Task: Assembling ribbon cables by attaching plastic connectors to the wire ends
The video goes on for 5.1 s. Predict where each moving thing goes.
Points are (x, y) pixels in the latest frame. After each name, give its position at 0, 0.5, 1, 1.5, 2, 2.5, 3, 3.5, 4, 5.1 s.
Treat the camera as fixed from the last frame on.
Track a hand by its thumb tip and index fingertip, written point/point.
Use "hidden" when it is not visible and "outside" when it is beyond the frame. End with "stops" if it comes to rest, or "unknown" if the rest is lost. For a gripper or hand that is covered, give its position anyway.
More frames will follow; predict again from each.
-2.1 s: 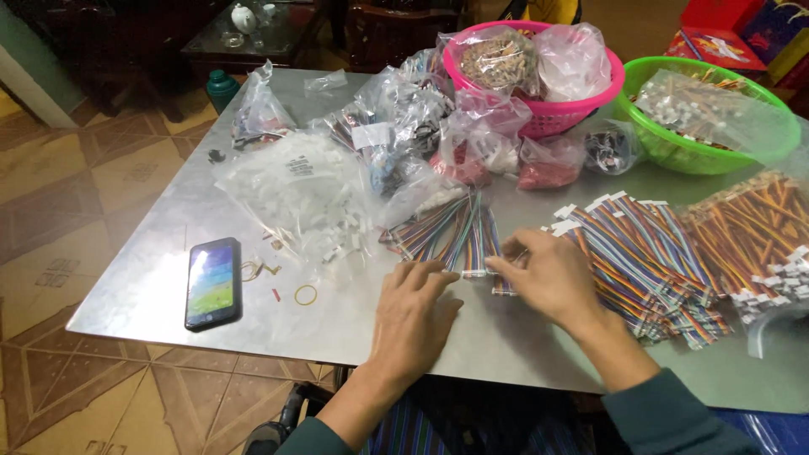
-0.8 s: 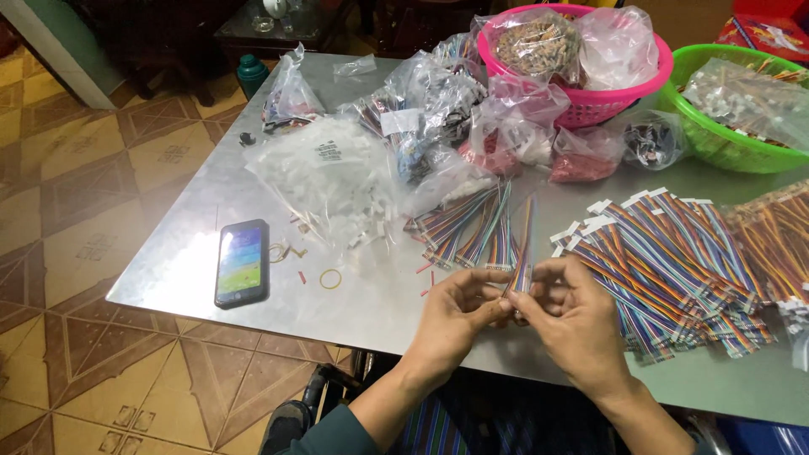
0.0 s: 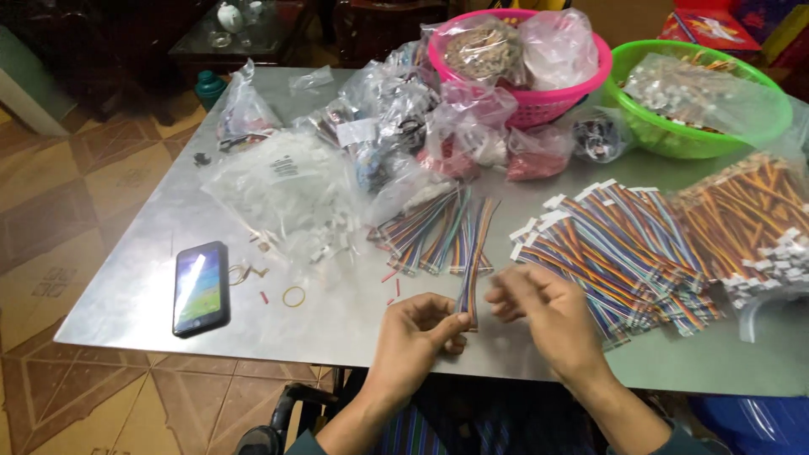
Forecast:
rainbow ribbon cable: (475, 265) (473, 292) (489, 291) (503, 322) (497, 356) (494, 369) (499, 344) (503, 342) (506, 342) (507, 335)
left hand: (470, 316)/(460, 319) (474, 322)/(469, 332) (480, 340)/(472, 343) (499, 371)/(482, 376) (479, 317)/(473, 305) (474, 310)/(463, 316) (455, 295)/(451, 301) (331, 230)/(328, 196) (327, 233)/(333, 219) (378, 253)/(363, 247)
right hand: (504, 273)/(492, 285) (475, 314)/(476, 324) (468, 324)/(464, 322) (491, 300)/(495, 298) (479, 311)/(484, 318) (463, 330)/(468, 338) (462, 309)/(462, 314) (465, 306)/(469, 319) (465, 305)/(465, 313) (464, 300)/(465, 306)

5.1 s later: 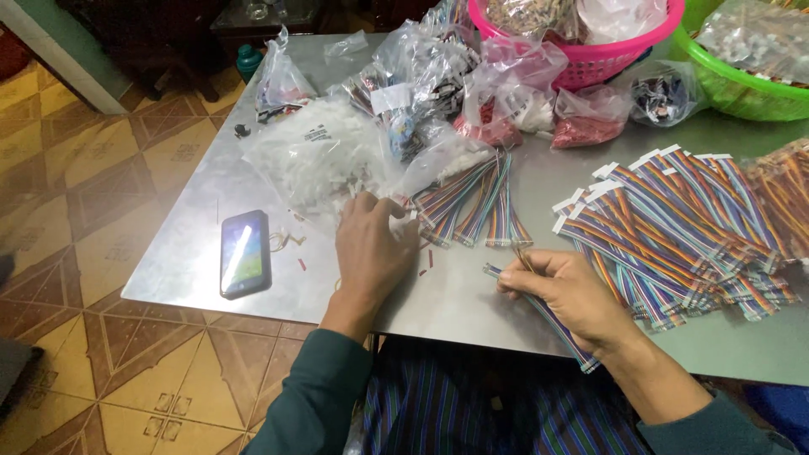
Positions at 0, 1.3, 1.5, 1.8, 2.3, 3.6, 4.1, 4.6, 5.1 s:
rainbow ribbon cable: (546, 312) (565, 304) (561, 303) (552, 302) (548, 300) (547, 300) stops
left hand: (413, 225)/(398, 219) (491, 266)/(489, 253) (487, 261)/(494, 245) (489, 262)/(497, 249) (492, 264)/(500, 251) (496, 281)/(501, 259) stops
right hand: (501, 275)/(502, 280) (522, 270)/(521, 270) (522, 274)/(519, 274) (515, 282)/(513, 283) (518, 281)/(519, 290) (510, 283)/(506, 292) (515, 280)/(504, 289) (515, 282)/(508, 284) (510, 284)/(511, 290)

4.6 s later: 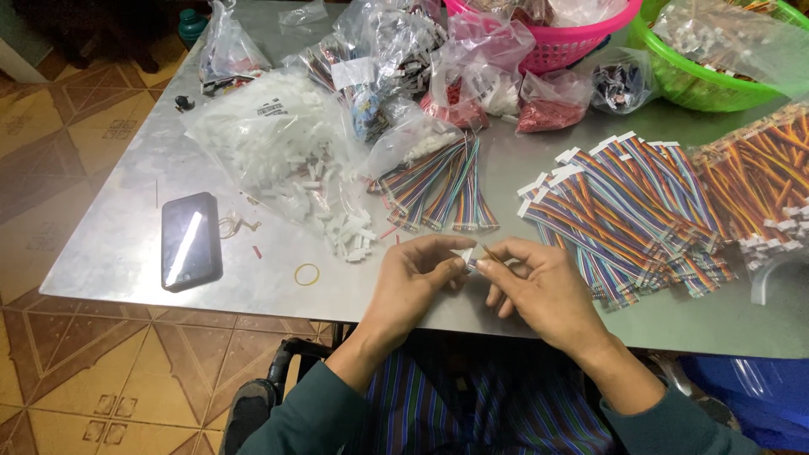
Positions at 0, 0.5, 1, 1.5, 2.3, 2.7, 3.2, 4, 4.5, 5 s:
rainbow ribbon cable: (508, 281) (507, 280) (507, 281) (506, 280) (502, 291) (508, 294) (507, 300) (507, 287) (473, 241) (471, 232)
white plastic connector: (466, 257) (466, 256) (467, 259) (465, 256) (464, 254) (475, 250) (476, 252) (507, 219) (466, 167) (465, 161)
left hand: (463, 263)/(470, 243) (462, 264)/(470, 244) (462, 264)/(470, 246) (460, 258)/(465, 243) (459, 246)/(460, 273) (471, 251)/(473, 261) (468, 250)/(469, 265) (529, 319)/(511, 312) (485, 290)/(465, 308) (485, 287)/(473, 292)
right hand: (482, 265)/(474, 267) (476, 267)/(477, 273) (475, 271)/(474, 279) (477, 270)/(470, 273) (470, 264)/(468, 280) (475, 267)/(469, 274) (474, 260)/(471, 267) (505, 235)/(502, 236) (473, 279)/(474, 288) (468, 261)/(473, 265)

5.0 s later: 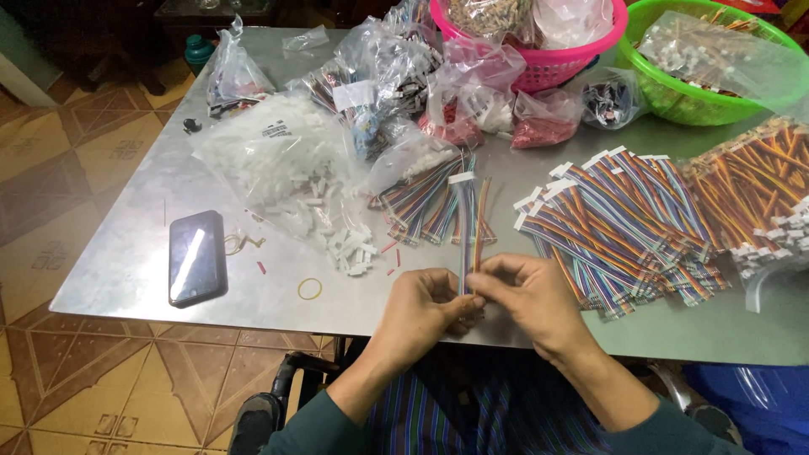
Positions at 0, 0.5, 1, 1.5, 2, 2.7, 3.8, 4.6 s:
rainbow ribbon cable: (469, 246) (460, 237) (462, 230) (480, 255) (489, 325) (498, 309) (516, 320) (520, 329)
white plastic connector: (461, 178) (448, 170) (450, 167) (479, 188) hidden hidden (456, 261) (468, 257)
left hand: (484, 300)/(472, 305) (479, 295)/(463, 295) (479, 288)/(463, 291) (489, 318)/(472, 317) (469, 263)/(460, 260) (466, 257)/(460, 257) (454, 255)/(460, 249) (470, 266)/(468, 248)
right hand: (466, 274)/(472, 278) (466, 275)/(468, 273) (466, 265)/(469, 263) (481, 204)/(483, 210) (464, 280)/(460, 279) (464, 265)/(460, 267) (472, 263)/(476, 267) (482, 265)/(483, 275)

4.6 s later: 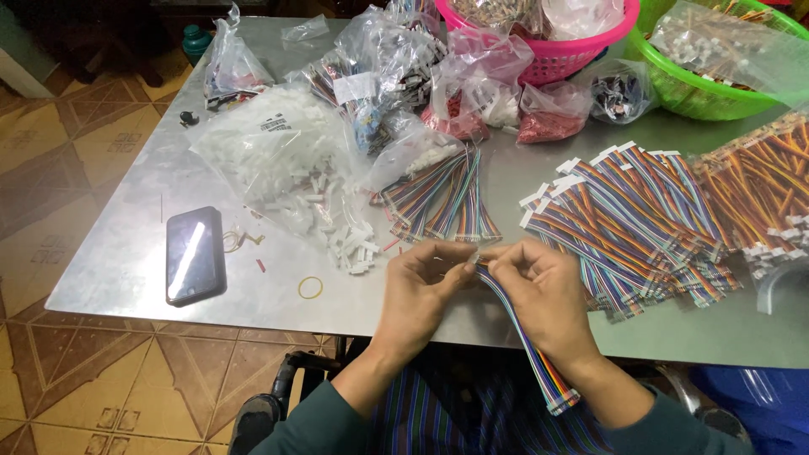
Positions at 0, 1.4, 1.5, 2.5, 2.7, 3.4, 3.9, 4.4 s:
rainbow ribbon cable: (527, 331) (524, 319) (522, 319) (504, 320) (506, 319) (511, 326) (554, 272) (554, 272)
white plastic connector: (474, 257) (470, 256) (470, 255) (456, 261) (458, 261) (468, 263) hidden hidden
left hand: (477, 266)/(474, 248) (472, 263)/(471, 246) (475, 265)/(472, 249) (471, 267)/(468, 248) (471, 269)/(468, 251) (465, 266)/(462, 250) (432, 248)/(424, 229) (428, 239)/(419, 211)
right hand: (489, 265)/(490, 275) (487, 264)/(473, 269) (486, 266)/(473, 269) (481, 267)/(476, 271) (478, 276)/(478, 278) (476, 266)/(471, 268) (484, 210)/(486, 202) (466, 209)/(474, 195)

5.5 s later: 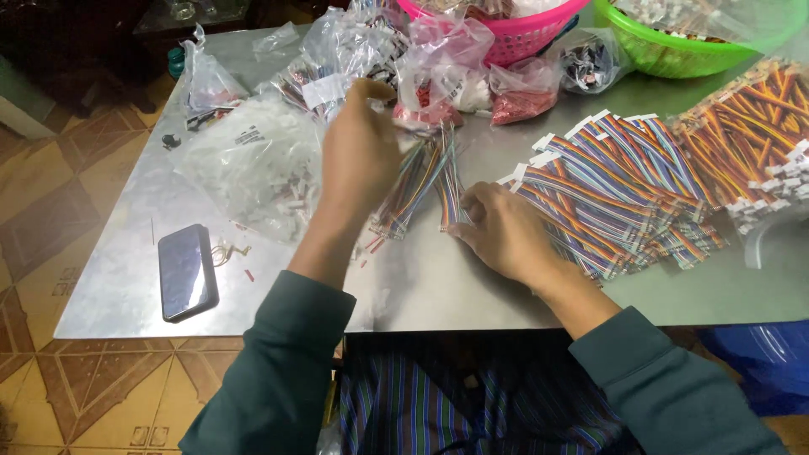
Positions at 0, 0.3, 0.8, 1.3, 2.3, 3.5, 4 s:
rainbow ribbon cable: (450, 187) (451, 186) (448, 189) (448, 192) (456, 221) (452, 240) (453, 243)
fanned bundle of rainbow ribbon cables: (407, 187) (412, 184) (403, 175) (382, 207) stops
left hand: (380, 118)/(388, 100) (388, 104)/(400, 98) (387, 23)/(404, 16) (411, 226)/(400, 200) (445, 226)/(442, 200) (454, 280)/(450, 288) (457, 285)/(450, 293)
right hand: (447, 230)/(469, 210) (450, 224)/(468, 210) (458, 224)/(470, 208) (440, 224)/(461, 213) (485, 252)/(488, 227) (452, 280)/(449, 279) (464, 275)/(465, 287)

